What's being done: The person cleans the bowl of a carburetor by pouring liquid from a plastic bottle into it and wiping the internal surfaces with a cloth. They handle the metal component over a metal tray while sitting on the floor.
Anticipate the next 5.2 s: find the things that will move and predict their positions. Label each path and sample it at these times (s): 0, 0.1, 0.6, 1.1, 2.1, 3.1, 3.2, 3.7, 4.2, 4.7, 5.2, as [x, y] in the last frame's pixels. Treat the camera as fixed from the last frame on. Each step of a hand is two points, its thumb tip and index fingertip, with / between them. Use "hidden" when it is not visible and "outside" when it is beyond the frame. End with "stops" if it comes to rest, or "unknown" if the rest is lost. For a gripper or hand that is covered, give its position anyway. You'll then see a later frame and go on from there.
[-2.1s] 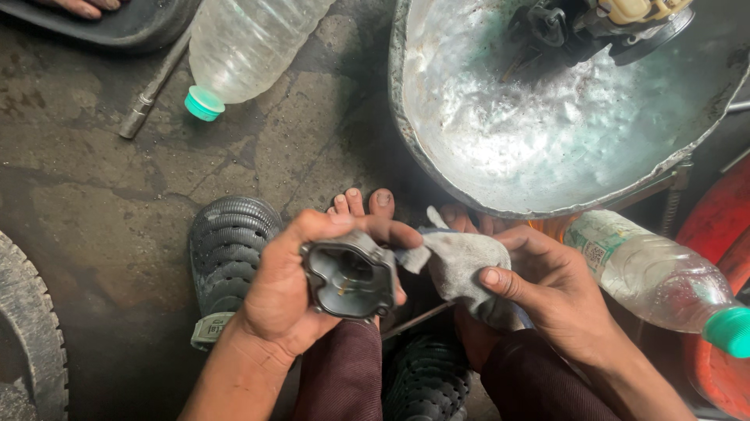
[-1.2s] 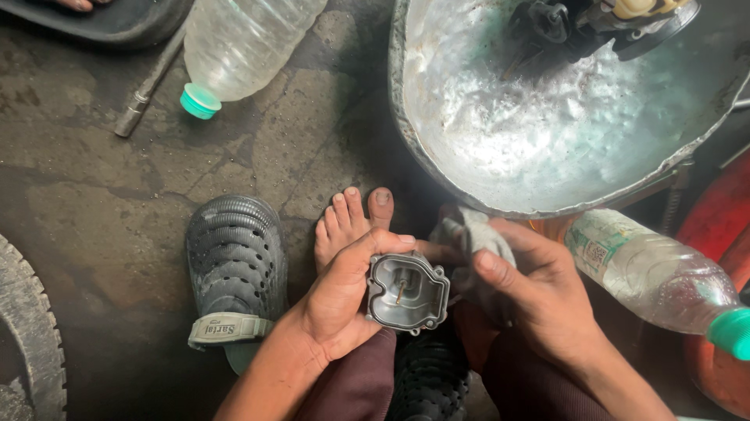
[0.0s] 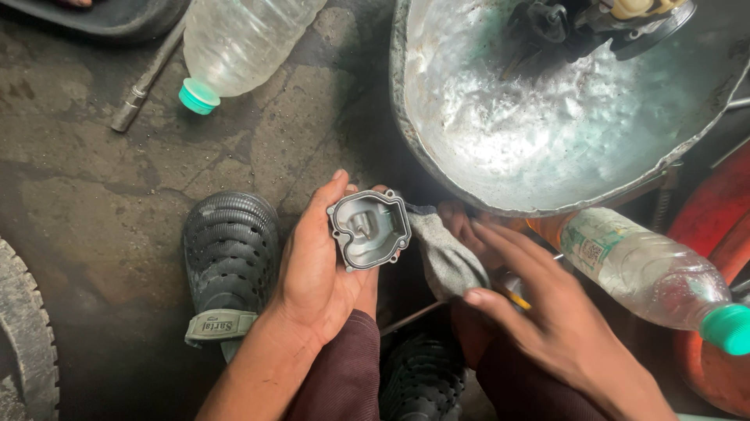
metal carburetor bowl: [368, 229] [371, 231] [385, 231] [394, 226] [404, 225] [394, 213] [393, 214] [394, 218] [382, 214] [364, 211] [348, 213]
grey cloth: [448, 260] [452, 267] [459, 269] [449, 270] [446, 273] [439, 263] [440, 269] [455, 280] [452, 277] [445, 264] [430, 249]
green-capped labelled bottle of amber liquid: [647, 272] [647, 272] [643, 254] [576, 293] [536, 286] [541, 294] [542, 288] [684, 251] [590, 270] [605, 265] [605, 265]
left hand: [333, 179]/[362, 191] [335, 176]/[367, 189] [351, 181]/[383, 193] [353, 171]/[394, 188] [368, 170]/[409, 193] [348, 162]/[397, 178] [346, 164]/[395, 179] [348, 165]/[396, 181] [337, 164]/[385, 178] [318, 163]/[362, 179] [297, 171]/[342, 176]
right hand: [469, 298]/[469, 229] [501, 314]/[509, 259] [576, 261]/[645, 224] [577, 343]/[575, 240] [525, 343]/[549, 270] [545, 359]/[563, 279] [554, 350]/[563, 259] [616, 264]/[681, 221] [555, 290]/[581, 270] [504, 385]/[458, 347] [413, 280]/[410, 230]

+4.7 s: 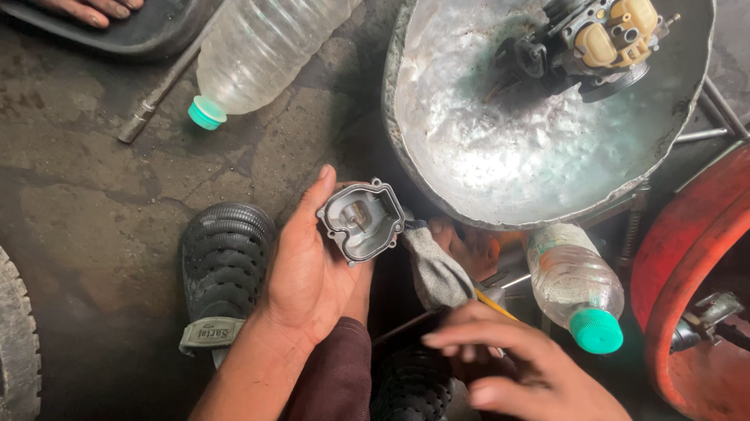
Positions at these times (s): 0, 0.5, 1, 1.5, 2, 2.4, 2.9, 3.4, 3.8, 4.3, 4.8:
metal carburetor bowl: [362, 220] [346, 221] [360, 224] [368, 230] [370, 230] [376, 230] [380, 254] [376, 256] [344, 243] [325, 239] [349, 247]
grey cloth: [437, 272] [422, 259] [424, 270] [429, 278] [432, 286] [432, 289] [415, 267] [414, 288] [407, 270] [400, 267] [412, 276]
left hand: [320, 173]/[361, 190] [299, 179]/[342, 186] [318, 182]/[357, 191] [326, 188]/[365, 197] [331, 187]/[365, 197] [339, 190]/[373, 200] [359, 207]/[384, 222] [353, 211]/[361, 199] [321, 195]/[351, 214] [288, 194]/[329, 205] [317, 203]/[347, 204]
right hand: [489, 390]/[446, 353] [404, 289]/[404, 240] [420, 281]/[422, 258] [409, 283]/[419, 251] [443, 284]/[441, 263] [447, 293]/[449, 279] [419, 281]/[429, 265] [429, 331]/[448, 243] [393, 309]/[410, 236] [397, 305]/[382, 277] [416, 308]/[408, 291]

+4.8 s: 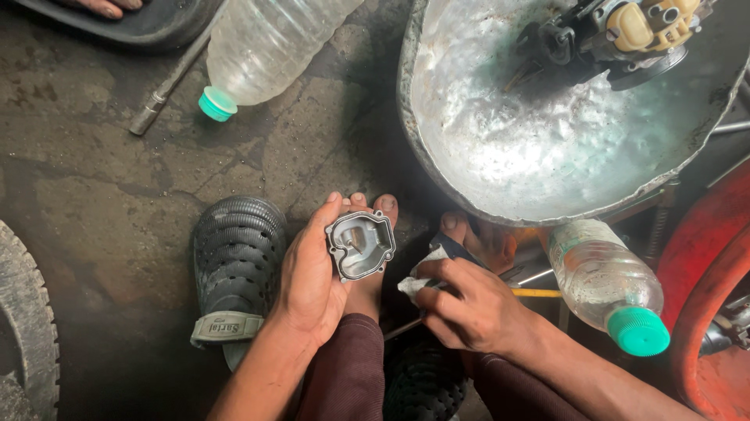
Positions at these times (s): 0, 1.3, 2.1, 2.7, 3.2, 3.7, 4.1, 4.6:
metal carburetor bowl: [360, 244] [373, 245] [409, 257] [415, 261] [417, 257] [410, 251] [407, 244] [400, 238]
grey cloth: [423, 275] [442, 294] [429, 302] [438, 311] [450, 307] [449, 303] [448, 292] [449, 284]
long yellow screwdriver with green handle: [537, 294] hidden hidden [525, 315] [532, 323] [509, 337] [526, 344] [524, 338]
left hand: [328, 198]/[358, 200] [344, 201]/[381, 218] [413, 232]/[400, 228] [431, 250]/[417, 246] [429, 239]/[417, 229] [387, 227]/[389, 214] [382, 220]/[395, 223] [371, 212]/[378, 210]
right hand: [427, 308]/[419, 290] [448, 265]/[451, 256] [422, 281]/[426, 269] [490, 338]/[496, 307] [567, 356]/[571, 329] [565, 402]/[557, 355] [584, 412]/[577, 362] [596, 408]/[583, 358]

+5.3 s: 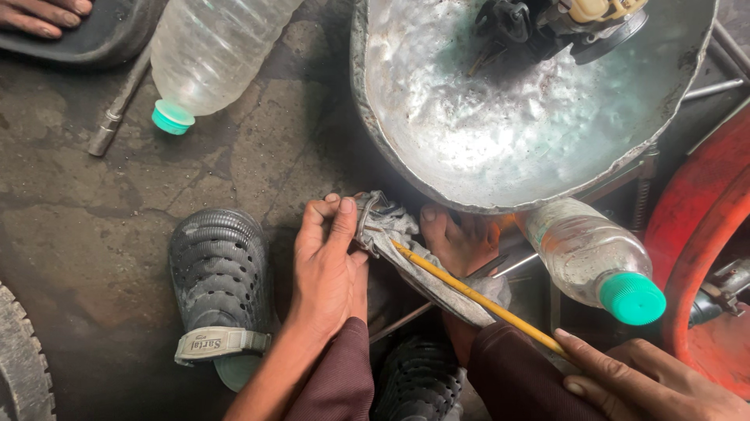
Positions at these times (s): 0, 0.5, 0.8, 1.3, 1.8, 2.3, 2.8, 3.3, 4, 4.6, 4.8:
metal carburetor bowl: [375, 225] [372, 230] [366, 239] [365, 235] [361, 248] [357, 252] [332, 276] [329, 275] [326, 240] [330, 228] [332, 229]
grey cloth: [428, 271] [431, 274] [426, 279] [426, 277] [425, 284] [418, 283] [408, 286] [405, 277] [398, 258] stops
long yellow screwdriver with green handle: [510, 317] [506, 313] [507, 315] [507, 312] [506, 313] [503, 313] [489, 313] [481, 316] [470, 316] [465, 308] [468, 306]
left hand: [344, 204]/[349, 210] [344, 206]/[353, 210] [335, 204]/[351, 214] [330, 203]/[350, 210] [337, 199]/[362, 215] [336, 200]/[357, 212] [331, 223]/[352, 235] [320, 227]/[344, 234] [297, 204]/[318, 219] [303, 189]/[327, 200] [304, 185]/[329, 202]
right hand: [580, 388]/[571, 340] [586, 389]/[574, 340] [589, 385]/[573, 340] [573, 380]/[563, 330] [587, 381]/[566, 327] [587, 375]/[576, 330] [580, 376]/[557, 326] [575, 374]/[551, 322] [553, 382]/[533, 332] [561, 387]/[536, 336] [564, 379]/[545, 331]

